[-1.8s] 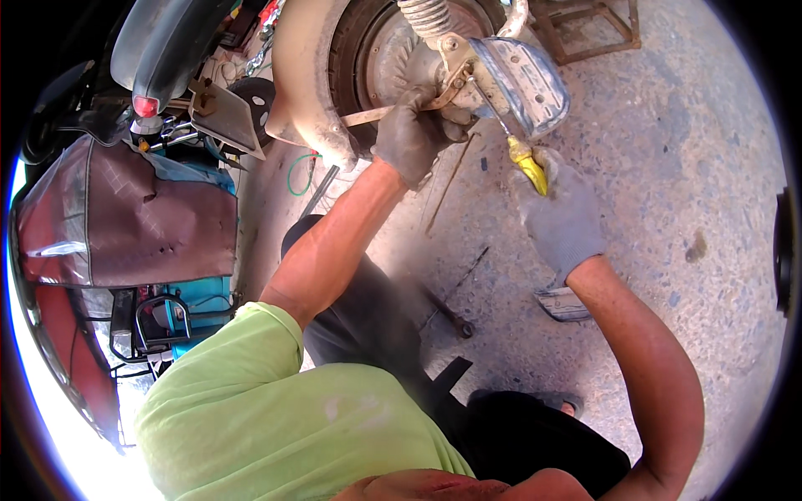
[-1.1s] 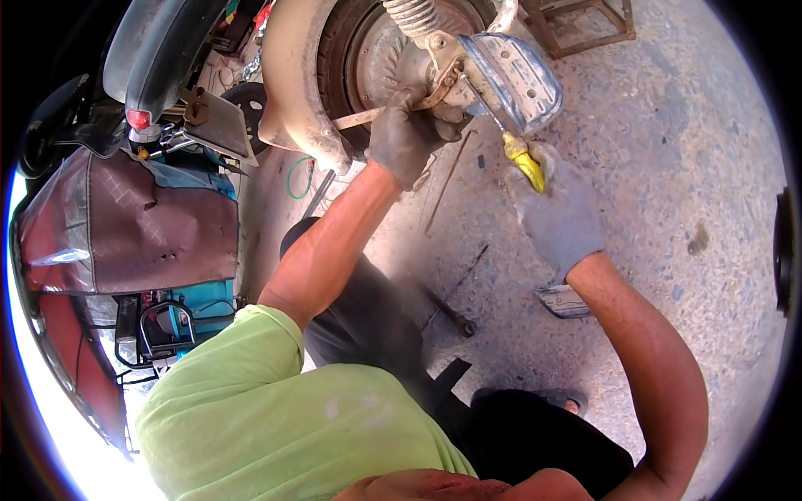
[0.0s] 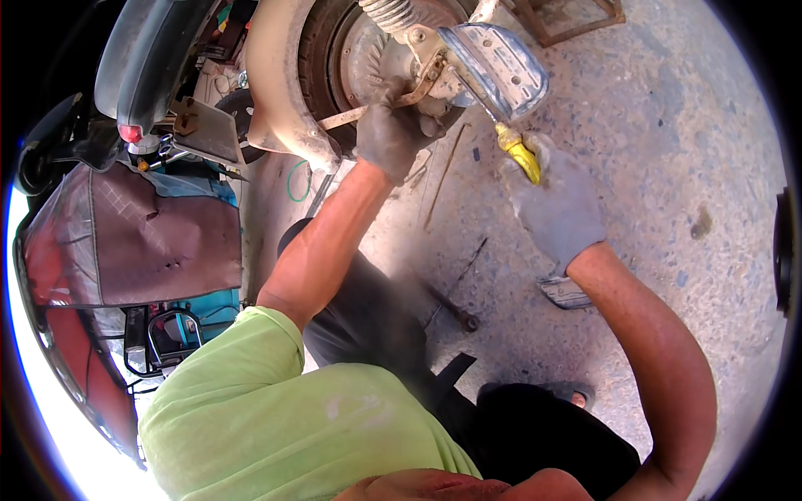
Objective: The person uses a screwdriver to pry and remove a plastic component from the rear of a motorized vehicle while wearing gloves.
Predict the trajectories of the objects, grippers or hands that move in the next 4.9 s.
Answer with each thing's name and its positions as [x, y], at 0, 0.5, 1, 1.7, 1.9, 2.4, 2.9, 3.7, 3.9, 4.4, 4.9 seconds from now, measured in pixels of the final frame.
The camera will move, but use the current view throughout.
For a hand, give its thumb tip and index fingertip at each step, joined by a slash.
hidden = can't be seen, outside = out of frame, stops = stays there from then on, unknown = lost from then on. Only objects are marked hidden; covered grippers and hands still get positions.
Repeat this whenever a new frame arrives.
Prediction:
yellow-handled screwdriver: [506, 135] [506, 138] [509, 135] [507, 139] [507, 146] [505, 136] [507, 132] [509, 108] [507, 103] [549, 133] [572, 209]
left hand: [400, 82]/[427, 78] [393, 79]/[412, 84] [391, 74]/[417, 81] [384, 68]/[420, 75] [383, 69]/[416, 79] [402, 83]/[421, 88] [402, 81]/[418, 85] [405, 83]/[426, 84] [408, 82]/[427, 84] [412, 81]/[430, 84] [422, 83]/[438, 88]
right hand: [513, 163]/[525, 148] [513, 166]/[527, 145] [512, 167]/[527, 146] [524, 172]/[530, 149] [523, 176]/[533, 150] [518, 162]/[530, 142] [516, 157]/[528, 139] [511, 127]/[526, 122] [509, 123]/[524, 120] [545, 160]/[554, 138] [542, 140]/[544, 126]

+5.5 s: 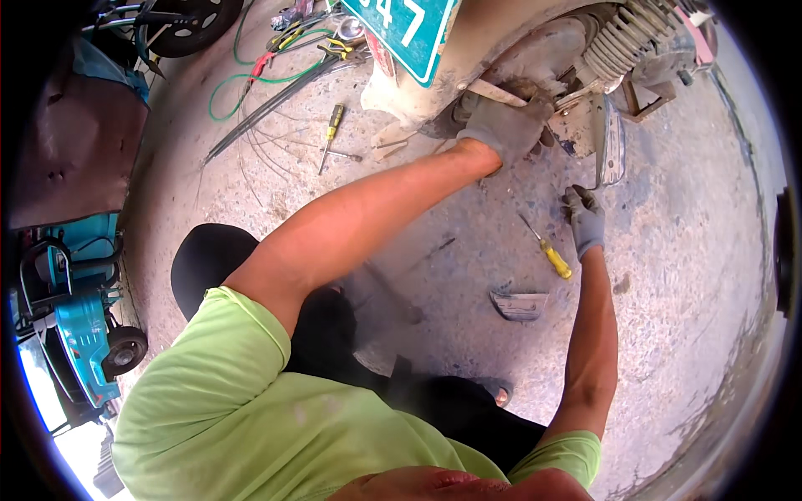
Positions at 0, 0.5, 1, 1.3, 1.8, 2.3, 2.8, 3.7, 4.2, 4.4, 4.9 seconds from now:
left hand: [546, 104]/[545, 129] [532, 102]/[533, 112] [535, 103]/[539, 111] [529, 93]/[532, 105] [525, 75]/[528, 96] [529, 78]/[532, 102] [526, 75]/[531, 96] [531, 84]/[531, 98] [533, 89]/[538, 107] [530, 96]/[531, 98] [539, 114]/[542, 106]
right hand: [577, 190]/[573, 187] [627, 144]/[605, 142] [621, 150]/[603, 138] [616, 147]/[596, 136] [609, 152]/[585, 135] [578, 199]/[577, 196] [591, 204]/[591, 204] [576, 284]/[586, 282] [539, 231]/[541, 225] [555, 146]/[552, 135] [576, 121]/[577, 112]

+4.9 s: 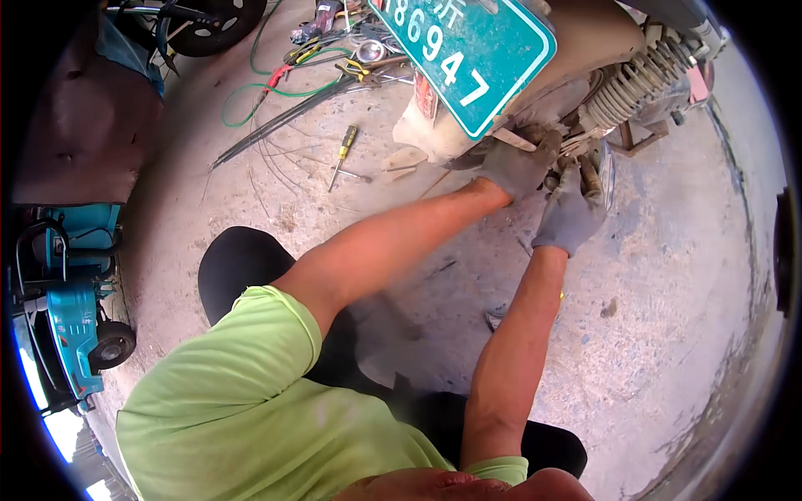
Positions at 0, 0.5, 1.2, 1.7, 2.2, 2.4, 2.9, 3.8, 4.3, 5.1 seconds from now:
left hand: [545, 153]/[548, 146] [565, 150]/[560, 150] [562, 152]/[552, 161] [556, 177]/[551, 170] [565, 180]/[573, 180] [563, 184]/[567, 172] [562, 190]/[565, 182] [557, 184]/[565, 174] [555, 191]/[567, 174] [556, 165]/[551, 151]

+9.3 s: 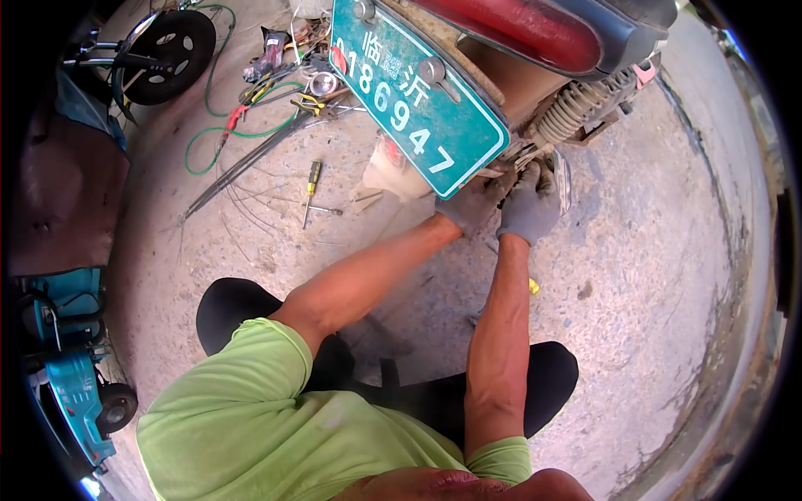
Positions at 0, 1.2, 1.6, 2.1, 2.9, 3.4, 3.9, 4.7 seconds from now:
yellow-handled screwdriver: [531, 283] [531, 283] [531, 283] [531, 283] [508, 262] [541, 234] [545, 224] [543, 221]
right hand: [535, 167]/[536, 166] [535, 164]/[532, 169] [533, 168]/[537, 159] [573, 183]/[573, 167] [514, 280]/[523, 266] [551, 268]/[558, 244] [553, 253]/[563, 230] [553, 250]/[562, 227]

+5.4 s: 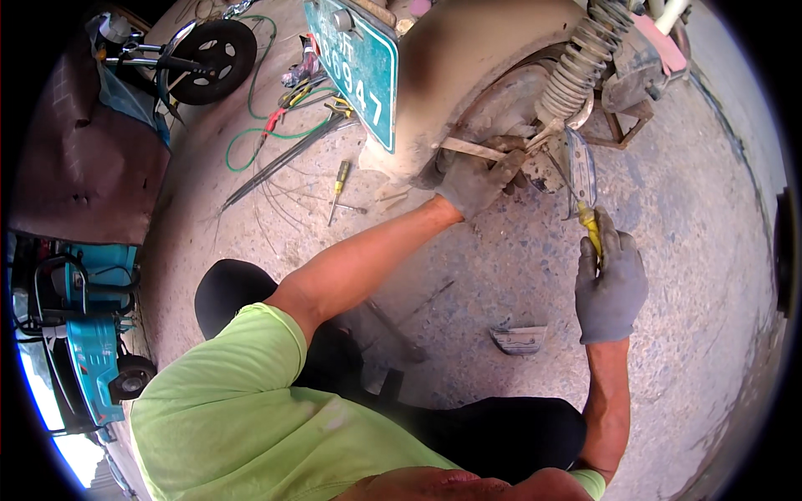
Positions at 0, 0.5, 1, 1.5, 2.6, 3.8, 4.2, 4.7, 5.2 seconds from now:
yellow-handled screwdriver: [585, 213] [588, 217] [585, 212] [593, 218] [591, 210] [607, 213] [595, 215] stops
left hand: [523, 158]/[522, 148] [520, 159]/[522, 152] [525, 159]/[523, 148] [525, 160]/[528, 162] [525, 165]/[526, 169] [606, 204]/[612, 230] [603, 208]/[611, 231] [606, 211]/[610, 233] [610, 216]/[607, 237]
right hand: [590, 245]/[602, 208] [597, 238]/[603, 207] [593, 238]/[590, 230] [595, 248]/[607, 221] [593, 244]/[597, 230] [620, 256]/[630, 234] [624, 252]/[608, 244] [634, 248]/[603, 257] [636, 245]/[610, 271]

